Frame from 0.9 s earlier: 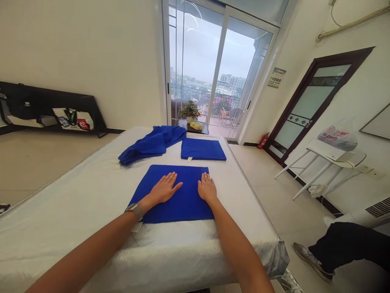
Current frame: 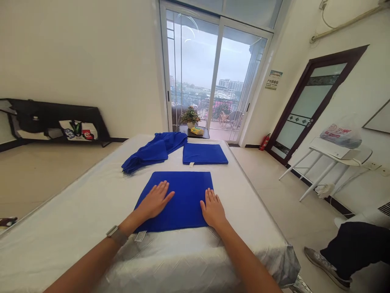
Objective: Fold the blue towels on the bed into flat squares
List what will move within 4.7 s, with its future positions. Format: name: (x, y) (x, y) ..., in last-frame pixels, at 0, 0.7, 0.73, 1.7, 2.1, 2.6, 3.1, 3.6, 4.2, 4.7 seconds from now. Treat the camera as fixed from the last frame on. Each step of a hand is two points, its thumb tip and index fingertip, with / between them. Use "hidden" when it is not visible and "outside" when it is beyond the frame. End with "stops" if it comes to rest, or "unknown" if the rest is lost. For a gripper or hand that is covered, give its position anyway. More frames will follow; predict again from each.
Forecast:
left hand: (173, 194)/(171, 184) (169, 209)/(170, 194) (164, 210)/(166, 195) (211, 218)/(212, 200) (162, 226)/(163, 206) (161, 227)/(158, 206) (168, 223)/(166, 203) (205, 203)/(202, 190) (161, 220)/(157, 199) (193, 204)/(191, 189)
right hand: (201, 199)/(206, 189) (202, 199)/(206, 189) (202, 199)/(206, 189) (205, 216)/(207, 201) (204, 215)/(208, 202) (203, 214)/(208, 202) (202, 201)/(208, 191) (204, 202)/(208, 191) (201, 199)/(207, 190) (202, 194)/(206, 185)

